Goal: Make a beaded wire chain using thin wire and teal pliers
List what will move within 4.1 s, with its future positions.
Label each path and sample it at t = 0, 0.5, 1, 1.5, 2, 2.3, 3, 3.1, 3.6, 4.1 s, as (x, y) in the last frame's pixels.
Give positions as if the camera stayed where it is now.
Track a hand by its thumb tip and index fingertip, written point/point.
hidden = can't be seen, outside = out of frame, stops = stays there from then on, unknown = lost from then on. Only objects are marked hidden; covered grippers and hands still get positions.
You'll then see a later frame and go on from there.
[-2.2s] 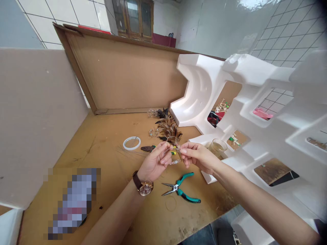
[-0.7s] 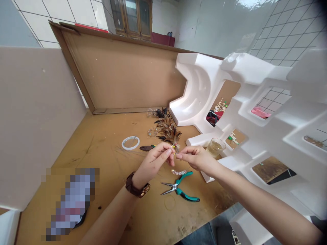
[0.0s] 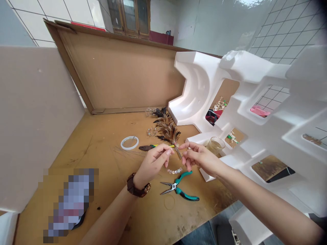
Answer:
thin wire loop with clear beads: (174, 165) (172, 165) (171, 164) (173, 167) (170, 166) (166, 165) (168, 158) (168, 157) (170, 160) (171, 162)
left hand: (171, 151)/(174, 154) (167, 149)/(171, 153) (165, 145)/(173, 145) (166, 147)/(175, 145) (168, 147)/(174, 146) (167, 145)/(173, 145) (164, 150)/(168, 152) (165, 150)/(168, 153) (168, 154)/(171, 157) (168, 155)/(173, 157)
right hand: (182, 153)/(180, 151) (180, 155)/(177, 156) (179, 156)/(175, 157) (178, 157)/(175, 155) (178, 155)/(175, 159) (177, 155)/(173, 158) (176, 152)/(172, 151) (176, 151)/(172, 151) (177, 154)/(174, 152) (177, 157)/(174, 157)

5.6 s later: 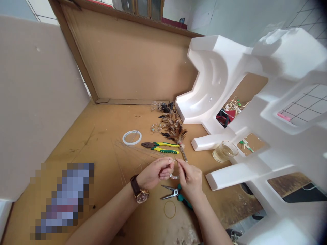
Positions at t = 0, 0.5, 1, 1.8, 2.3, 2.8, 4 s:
left hand: (174, 160)/(170, 169) (173, 160)/(169, 168) (173, 161)/(168, 168) (174, 164)/(173, 170) (173, 160)/(174, 165) (173, 158)/(176, 162) (174, 163)/(176, 166)
right hand: (179, 167)/(175, 160) (180, 167)/(176, 160) (180, 169)/(175, 161) (182, 172)/(177, 162) (180, 165)/(175, 162) (187, 165)/(181, 164) (184, 168)/(180, 174)

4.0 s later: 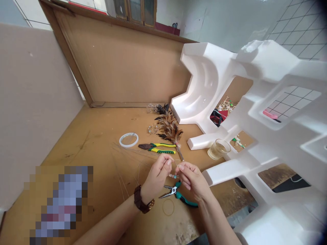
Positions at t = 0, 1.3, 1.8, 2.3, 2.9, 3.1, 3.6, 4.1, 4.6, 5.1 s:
thin wire loop with clear beads: (174, 170) (173, 169) (174, 168) (174, 168) (174, 168) (174, 168) (173, 168) (174, 169) (173, 175) (173, 177)
left hand: (171, 161)/(173, 164) (173, 162)/(173, 166) (171, 167)/(172, 167) (171, 167)/(173, 170) (171, 169)/(173, 171) (171, 168)/(173, 171) (170, 169)/(174, 171) (170, 168)/(173, 169) (173, 167)/(174, 166) (173, 169)/(172, 170)
right hand: (180, 165)/(177, 171) (179, 170)/(174, 165) (177, 170)/(173, 165) (176, 171)/(173, 165) (176, 172)/(173, 165) (176, 172)/(174, 165) (175, 172)/(173, 164) (175, 174)/(173, 170) (175, 166)/(171, 169) (175, 168)/(172, 172)

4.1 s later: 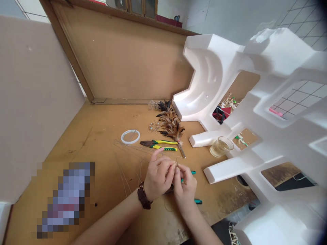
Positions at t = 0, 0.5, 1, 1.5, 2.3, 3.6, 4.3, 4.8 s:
thin wire loop with clear beads: (176, 166) (175, 173) (175, 175) (178, 177) (178, 179) (177, 172) (178, 168) (179, 165)
left hand: (172, 165)/(175, 167) (175, 164)/(176, 164) (175, 166)/(174, 167) (175, 169)/(177, 169) (177, 167)/(176, 168) (177, 165)/(177, 169) (174, 166)/(176, 171) (173, 158)/(173, 159)
right hand: (177, 171)/(175, 167) (177, 164)/(173, 166) (177, 166)/(174, 169) (180, 168)/(178, 172) (181, 167)/(178, 171) (182, 173)/(178, 162) (179, 170)/(175, 164) (185, 165)/(182, 160)

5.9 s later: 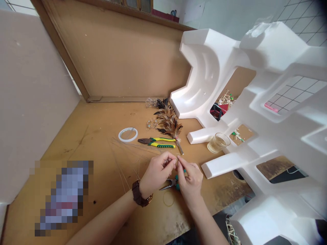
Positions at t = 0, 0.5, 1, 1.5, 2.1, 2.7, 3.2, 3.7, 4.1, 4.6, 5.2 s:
thin wire loop with clear beads: (176, 165) (174, 165) (174, 168) (174, 174) (177, 174) (174, 167) (164, 172) (163, 163) (163, 163) (164, 163) (163, 167)
teal needle-nose pliers: (176, 183) (176, 183) (176, 183) (176, 183) (176, 183) (177, 184) (181, 176) (198, 168) (197, 169) (198, 170) (201, 168)
left hand: (176, 161)/(175, 165) (173, 158)/(175, 159) (172, 158)/(174, 160) (177, 162)/(176, 164) (175, 161)/(172, 164) (166, 152)/(173, 153) (167, 152)/(170, 160) (164, 151)/(166, 160) (164, 154)/(167, 162) stops
right hand: (180, 165)/(176, 157) (180, 166)/(176, 161) (183, 166)/(178, 164) (182, 167)/(177, 165) (187, 163)/(185, 171) (185, 200)/(177, 174) (188, 186)/(184, 182) (209, 182)/(197, 166) (208, 181)/(198, 166) (211, 181)/(200, 168) (211, 178)/(203, 167)

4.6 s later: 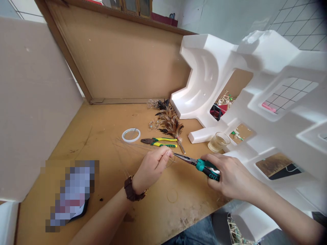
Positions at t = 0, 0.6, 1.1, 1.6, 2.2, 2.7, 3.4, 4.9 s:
thin wire loop with clear beads: (169, 160) (168, 164) (167, 166) (171, 162) (171, 174) (171, 176) (173, 160) (173, 159)
teal needle-nose pliers: (201, 165) (203, 164) (203, 166) (204, 168) (210, 170) (199, 172) (205, 163) (202, 164)
left hand: (169, 153)/(172, 159) (170, 151)/(172, 159) (170, 150)/(170, 160) (172, 154)/(172, 163) (171, 155)/(167, 166) (172, 156)/(167, 166) (172, 157)/(173, 166) (171, 159)/(175, 163)
right hand: (213, 176)/(203, 165) (213, 173)/(205, 163) (218, 175)/(207, 167) (215, 176)/(213, 171) (225, 183)/(212, 179) (209, 185)/(198, 180) (216, 173)/(210, 161) (212, 171)/(212, 167)

